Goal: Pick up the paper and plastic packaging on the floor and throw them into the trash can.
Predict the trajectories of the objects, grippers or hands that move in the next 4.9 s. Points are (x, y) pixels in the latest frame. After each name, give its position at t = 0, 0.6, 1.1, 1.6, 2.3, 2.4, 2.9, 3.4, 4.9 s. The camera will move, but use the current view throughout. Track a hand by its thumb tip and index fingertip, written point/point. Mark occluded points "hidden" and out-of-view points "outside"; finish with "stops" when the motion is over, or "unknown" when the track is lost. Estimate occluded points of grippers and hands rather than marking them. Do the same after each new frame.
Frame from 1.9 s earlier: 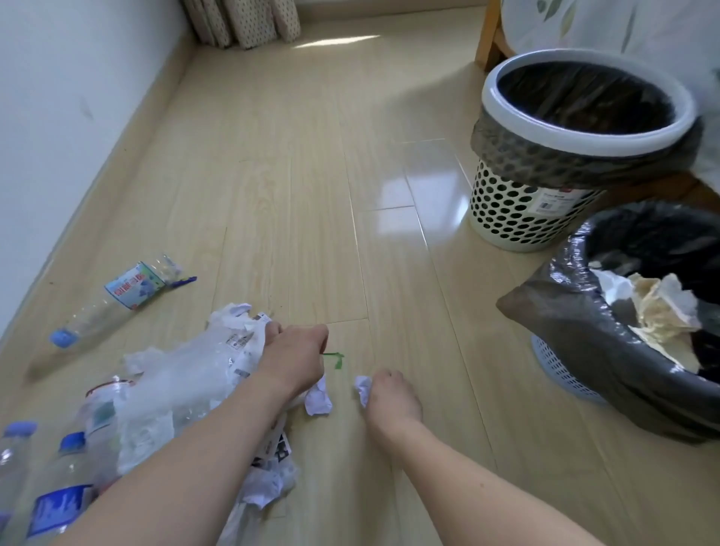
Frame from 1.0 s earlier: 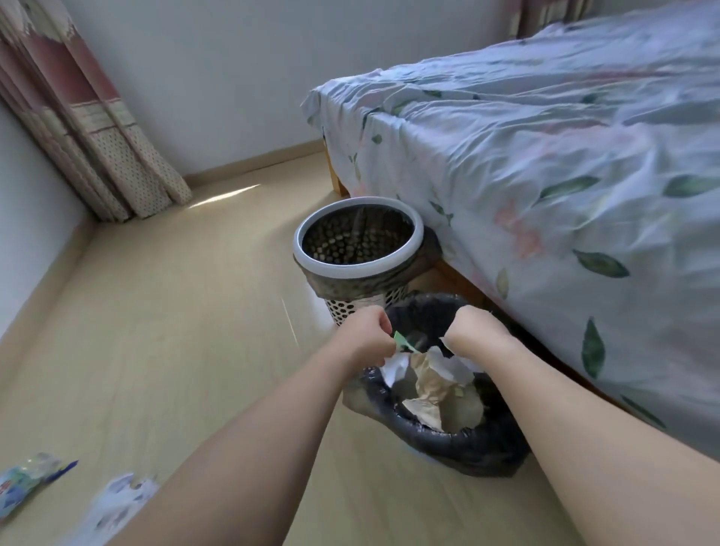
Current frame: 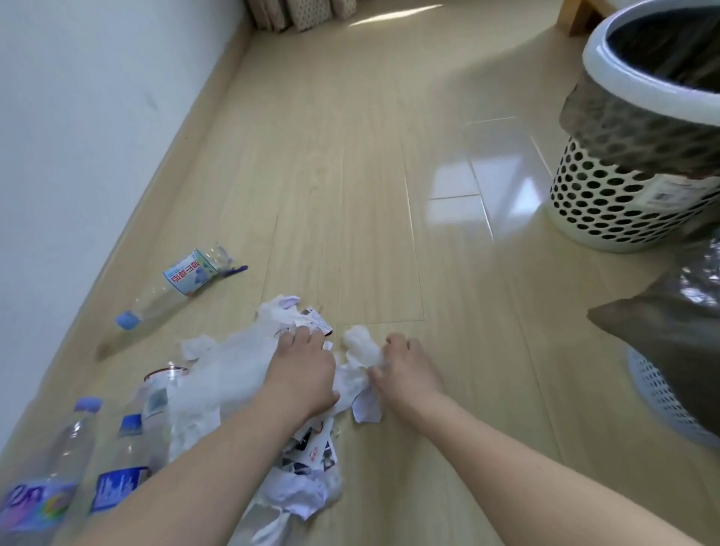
long white paper strip: hidden (332, 319) (718, 213) hidden hidden hidden outside stops
white paper scrap: (361, 344) (398, 325) outside outside hidden hidden hidden hidden hidden
lilac paper scrap: (367, 406) (367, 406) hidden hidden (366, 403) (364, 404) (482, 356) hidden hidden
torn white paper piece: (350, 383) (350, 383) hidden hidden (352, 384) (355, 383) (384, 325) outside outside
left hand: (331, 379)/(320, 360) (331, 313)/(315, 322) outside outside (339, 374)/(337, 350) (352, 376)/(344, 355) (383, 302)/(378, 311) outside (413, 298)/(429, 294)
right hand: (377, 365)/(388, 346) (430, 329)/(431, 339) outside outside (366, 410)/(383, 402) (371, 404)/(382, 397) (496, 351)/(492, 359) outside (518, 297)/(512, 300)

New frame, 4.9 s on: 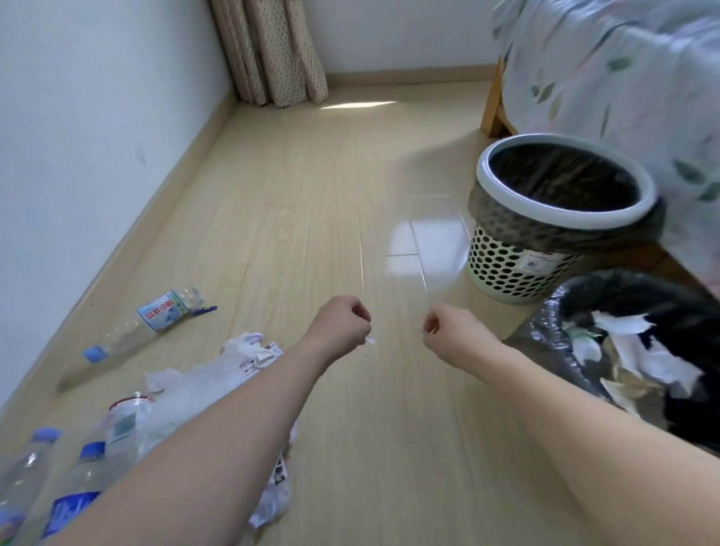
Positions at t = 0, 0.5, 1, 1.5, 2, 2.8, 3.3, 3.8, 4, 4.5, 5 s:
tiny white scrap: (369, 340) (602, 363) hidden hidden hidden hidden hidden hidden hidden hidden hidden
small white tissue piece: (163, 379) (163, 379) (163, 379) (163, 379) (163, 379) (169, 383) (114, 303) (330, 217) (532, 213) hidden hidden
large torn white tissue: hidden hidden hidden (140, 405) (122, 393) (86, 368) (58, 348) (410, 228) (662, 242) (699, 343) (659, 338)
left hand: (355, 329)/(367, 326) (633, 334)/(658, 335) (293, 276)/(311, 277) outside/(8, 442) (52, 413)/(71, 405) (141, 372)/(153, 368) (89, 311)/(93, 312) (323, 213)/(318, 210) (526, 208)/(526, 207) (623, 304)/(623, 314) (227, 321)/(237, 327)
right hand: (430, 330)/(426, 331) outside (395, 279)/(387, 282) (152, 378)/(152, 370) (130, 403)/(140, 399) (124, 312)/(122, 319) (129, 268)/(123, 279) (488, 151)/(474, 161) (686, 179)/(672, 179) (697, 308)/(694, 314) (340, 328)/(340, 335)

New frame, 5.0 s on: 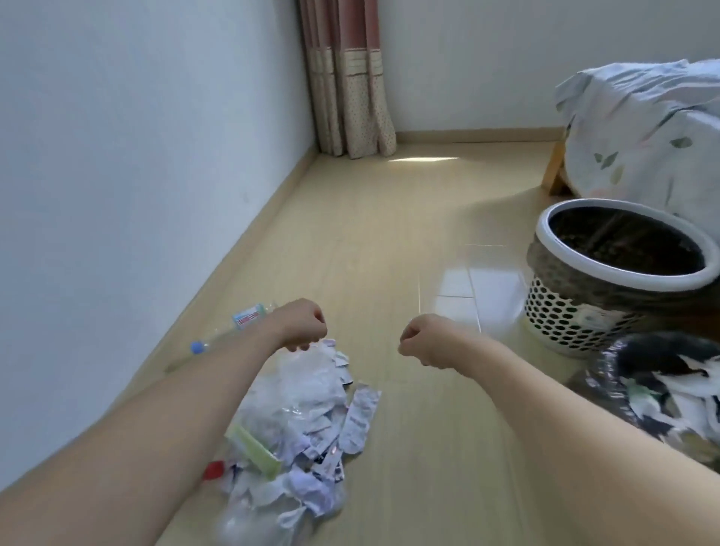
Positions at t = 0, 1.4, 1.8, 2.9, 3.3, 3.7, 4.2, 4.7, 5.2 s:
long green wrapper: (255, 449) (223, 439) (241, 396) (669, 414) hidden hidden hidden hidden hidden
large thin white sheet: (295, 388) (318, 375) (337, 370) outside (693, 427) (660, 431) (671, 454) hidden hidden
left hand: (315, 332)/(320, 338) (200, 407)/(216, 397) (213, 368)/(228, 368) (665, 349)/(665, 360) (661, 337)/(676, 347) (614, 300)/(614, 315) (544, 308)/(543, 324) (312, 302)/(319, 304) (207, 366)/(223, 357)
right hand: (406, 348)/(405, 354) (320, 347)/(323, 352) (351, 324)/(354, 332) outside (691, 382)/(691, 385) (625, 422)/(646, 400) (622, 405)/(633, 404) (378, 307)/(378, 289) (321, 328)/(321, 325)

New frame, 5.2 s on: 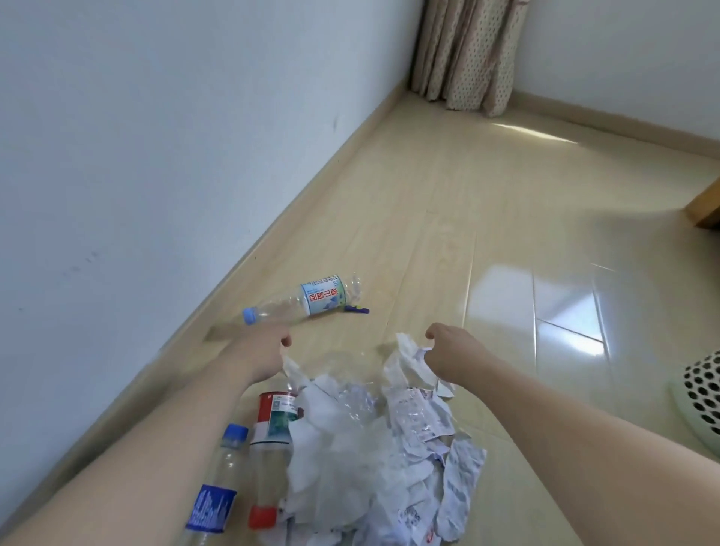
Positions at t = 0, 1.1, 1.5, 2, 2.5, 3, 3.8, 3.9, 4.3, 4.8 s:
small white paper bit: (292, 369) (316, 354) (456, 325) outside hidden hidden hidden hidden hidden hidden
small white tissue bit: hidden (435, 303) (612, 358) outside hidden hidden hidden hidden hidden hidden
oblong printed white wrapper: (459, 486) (459, 486) (459, 486) (455, 487) (452, 488) (448, 490) (482, 525) (501, 522) outside hidden
crumpled lilac paper scrap: hidden hidden hidden hidden hidden hidden (395, 532) (410, 537) outside hidden
left hand: (271, 352)/(291, 341) (297, 352)/(305, 356) (431, 335)/(438, 330) outside outside (375, 452)/(384, 450) (396, 522)/(388, 512) (418, 525)/(410, 524) outside outside
right hand: (439, 349)/(432, 338) (437, 298)/(432, 306) (609, 344)/(610, 360) outside outside (489, 506)/(476, 465) (509, 526)/(501, 518) (536, 527)/(518, 515) outside outside

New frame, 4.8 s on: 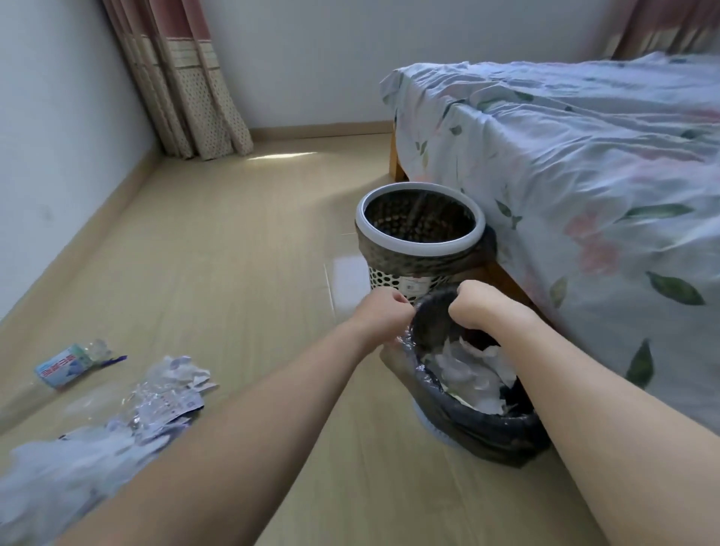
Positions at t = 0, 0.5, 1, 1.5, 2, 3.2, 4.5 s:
orange and white wrapper: hidden (142, 480) (122, 460) (102, 439) (93, 433) hidden hidden
white sachet with black label: hidden (171, 501) (171, 501) (153, 505) (229, 442) hidden (473, 375)
narrow white tissue piece: hidden hidden hidden hidden hidden (195, 488) (208, 497)
left hand: (403, 313)/(412, 317) (119, 456)/(135, 457) outside/(105, 518) (67, 447)/(65, 458) (96, 396)/(88, 403) (231, 350)/(239, 357) (192, 497)/(198, 470)
right hand: (460, 306)/(459, 305) (209, 459)/(215, 452) (190, 476)/(195, 474) (166, 502)/(171, 493) (238, 406)/(236, 410) (361, 316)/(362, 324) (276, 427)/(266, 444)

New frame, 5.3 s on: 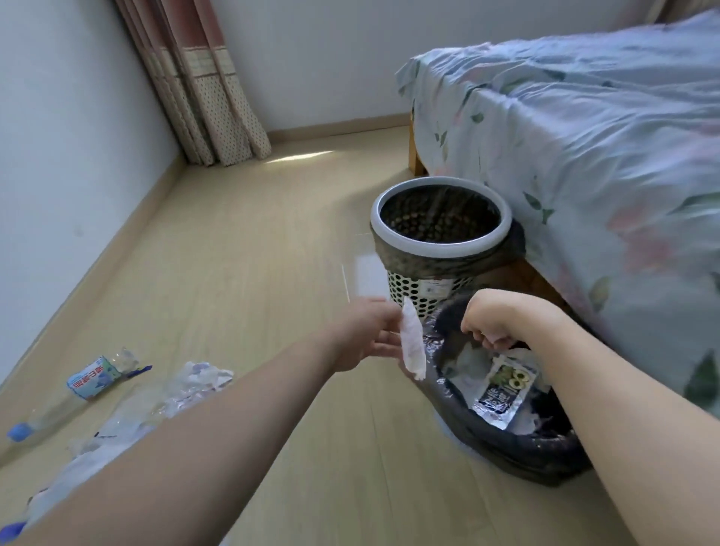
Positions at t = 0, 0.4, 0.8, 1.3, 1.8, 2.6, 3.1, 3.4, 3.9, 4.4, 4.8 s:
crumpled pale lilac paper: outside outside outside outside (292, 492) (426, 322) (479, 344) (509, 356) (509, 356) (509, 356) hidden
colorful printed snack wrapper: (191, 528) (191, 528) (191, 528) (191, 528) (206, 528) (351, 339) (472, 370) (472, 370) hidden hidden hidden
flat lilac paper piece: hidden hidden hidden hidden hidden hidden hidden hidden (168, 443) (171, 413) (136, 453)
small white tissue wad: hidden hidden hidden hidden outside outside outside outside outside outside (225, 525)
left hand: (399, 322)/(407, 323) (418, 316)/(429, 318) (168, 424)/(178, 428) (100, 537)/(116, 537) (173, 537)/(180, 514) (316, 331)/(323, 334) (363, 314)/(367, 321) (195, 429)/(199, 441) (155, 466)/(169, 460) (153, 422)/(172, 429) (125, 444)/(133, 436)
right hand: (471, 331)/(471, 338) (482, 298)/(485, 297) (234, 430)/(238, 433) outside/(183, 540) (274, 488)/(267, 490) (419, 317)/(412, 313) (460, 321)/(457, 323) (260, 418)/(259, 413) (231, 543)/(232, 531) outside/(229, 524) (220, 521)/(231, 515)

